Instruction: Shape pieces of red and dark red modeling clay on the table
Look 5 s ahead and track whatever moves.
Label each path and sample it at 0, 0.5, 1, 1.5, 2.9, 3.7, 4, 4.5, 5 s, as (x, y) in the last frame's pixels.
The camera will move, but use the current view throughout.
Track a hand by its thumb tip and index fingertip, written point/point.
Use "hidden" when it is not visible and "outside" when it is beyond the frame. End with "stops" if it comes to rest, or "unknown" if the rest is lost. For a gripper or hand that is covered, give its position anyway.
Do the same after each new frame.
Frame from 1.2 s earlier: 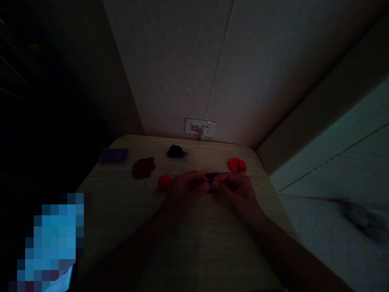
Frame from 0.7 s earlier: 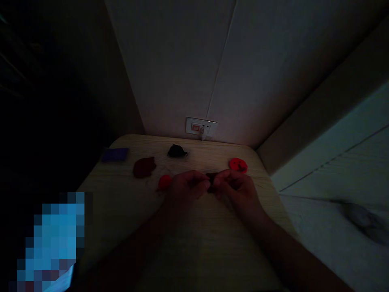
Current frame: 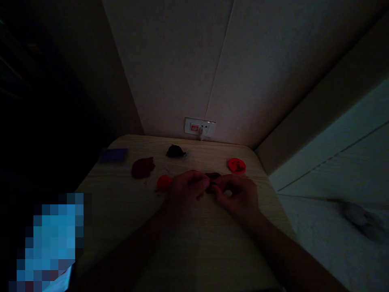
right hand: (210, 189)/(212, 188) (208, 190)/(207, 183) (213, 184)/(210, 182) (212, 186)/(209, 183) (209, 188)/(206, 182) (209, 187)/(208, 182) stops

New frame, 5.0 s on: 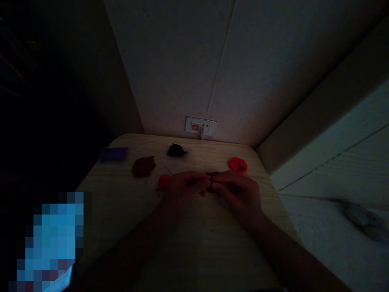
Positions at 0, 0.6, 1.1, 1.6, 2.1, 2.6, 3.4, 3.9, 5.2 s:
small dark red clay piece: (211, 181) (210, 181) (211, 181) (211, 181) (211, 180) (211, 180) (216, 173) (217, 172) (211, 180)
left hand: (211, 179)/(210, 179) (211, 179)/(208, 179) (211, 178)/(209, 182) (212, 179)/(208, 182) (209, 181)/(211, 179) (209, 183)/(210, 179) (212, 188)/(217, 173) (215, 194)/(219, 169) (211, 181)/(211, 178)
right hand: (211, 186)/(211, 181) (211, 187)/(209, 178) (210, 187)/(208, 179) (210, 187)/(208, 179) (212, 184)/(210, 179) (211, 185)/(210, 180) (217, 178)/(215, 173) (218, 176)/(217, 173) (212, 186)/(207, 182)

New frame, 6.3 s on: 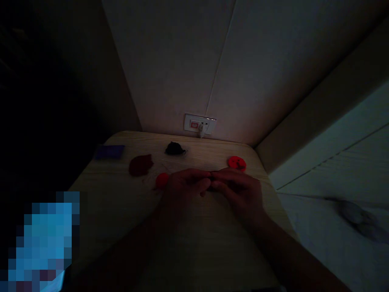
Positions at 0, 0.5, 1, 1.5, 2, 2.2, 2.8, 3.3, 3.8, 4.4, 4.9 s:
left hand: (211, 181)/(210, 175) (215, 185)/(212, 181) (214, 185)/(209, 181) (214, 183)/(210, 181) (213, 184)/(208, 187) (214, 184)/(208, 186) (215, 185)/(208, 181) (214, 188)/(209, 180) (212, 183)/(210, 180) stops
right hand: (212, 184)/(211, 175) (216, 184)/(215, 179) (215, 185)/(214, 183) (213, 184)/(213, 181) (211, 188)/(211, 186) (213, 189)/(212, 185) (217, 183)/(212, 180) (216, 185)/(213, 181) stops

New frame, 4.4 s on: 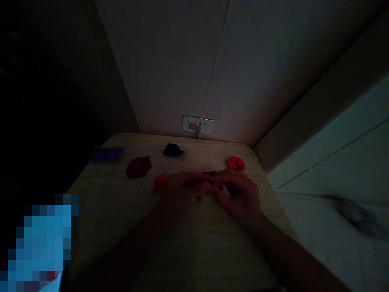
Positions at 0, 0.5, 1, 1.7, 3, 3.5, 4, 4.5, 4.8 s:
right hand: (210, 190)/(211, 183) (210, 190)/(211, 184) (210, 185)/(208, 180) (207, 188)/(205, 180) (210, 185)/(207, 179) stops

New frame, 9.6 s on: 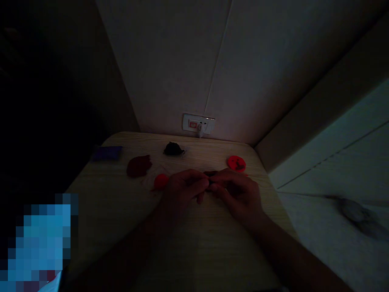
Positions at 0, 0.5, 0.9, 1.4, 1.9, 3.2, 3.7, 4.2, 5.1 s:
small dark red clay piece: (210, 182) (210, 182) (210, 182) (210, 182) (210, 182) (210, 181) (213, 175) (215, 174) (210, 178)
left hand: (209, 180)/(208, 182) (210, 180)/(208, 181) (209, 180)/(209, 181) (210, 180)/(207, 184) (210, 180)/(208, 184) (210, 179)/(207, 182) (209, 182)/(212, 175) (208, 187)/(214, 174) (207, 181)/(210, 175)
right hand: (211, 186)/(210, 181) (211, 187)/(210, 182) (211, 187)/(210, 182) (212, 186)/(210, 181) (211, 186)/(210, 181) (212, 186)/(211, 181) (214, 180)/(215, 177) (215, 179)/(217, 177) (211, 186)/(211, 178)

